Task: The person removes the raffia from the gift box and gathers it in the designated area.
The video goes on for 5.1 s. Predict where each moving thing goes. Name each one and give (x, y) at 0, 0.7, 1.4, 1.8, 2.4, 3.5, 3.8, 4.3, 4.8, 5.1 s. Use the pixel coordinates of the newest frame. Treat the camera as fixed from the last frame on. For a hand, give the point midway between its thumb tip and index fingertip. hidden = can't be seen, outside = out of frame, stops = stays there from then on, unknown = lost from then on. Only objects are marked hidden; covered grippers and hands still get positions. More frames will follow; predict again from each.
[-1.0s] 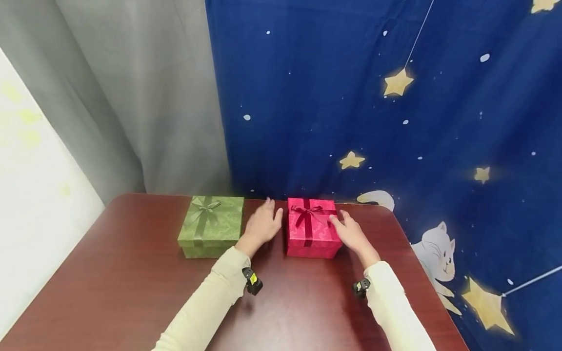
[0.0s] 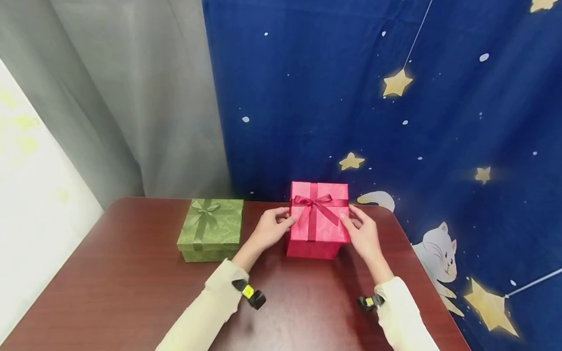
red gift box lid with ribbon bow: (320, 212) (317, 297) (316, 302) stops
bunch of red raffia: hidden (310, 224) (310, 224) (310, 224) (301, 220) (359, 202) (361, 226) (370, 248) stops
left hand: (289, 218) (282, 295) (287, 239) (292, 225) (292, 220) (292, 219) (292, 219) (294, 219) (232, 215) (177, 216)
right hand: (339, 215) (340, 300) (328, 256) (304, 226) (293, 226) (361, 201) (363, 220) (360, 227) (325, 190) (264, 194)

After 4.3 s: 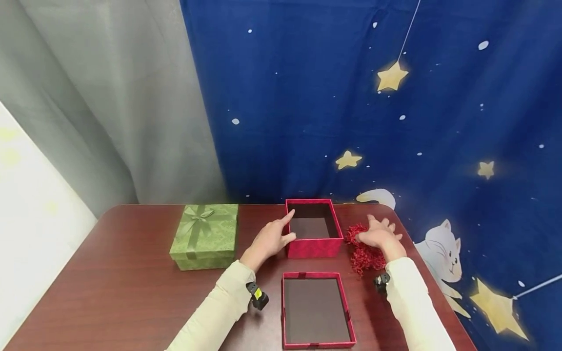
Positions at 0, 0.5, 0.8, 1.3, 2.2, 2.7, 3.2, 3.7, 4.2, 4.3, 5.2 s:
green gift box lid with ribbon bow: (205, 230) (205, 230) (205, 230) (207, 230) (197, 219) (187, 319) (198, 329) stops
bunch of red raffia: hidden hidden hidden hidden hidden (206, 239) (206, 239) (206, 239) (206, 239) (215, 235) (219, 233)
left hand: (290, 222) (225, 221) (169, 224) (174, 228) (159, 223) (141, 332) (152, 346) (150, 336) (203, 233) (206, 227) (220, 230)
right hand: (359, 227) (320, 192) (257, 198) (229, 222) (222, 215) (223, 316) (226, 326) (228, 325) (227, 233) (226, 231) (223, 230)

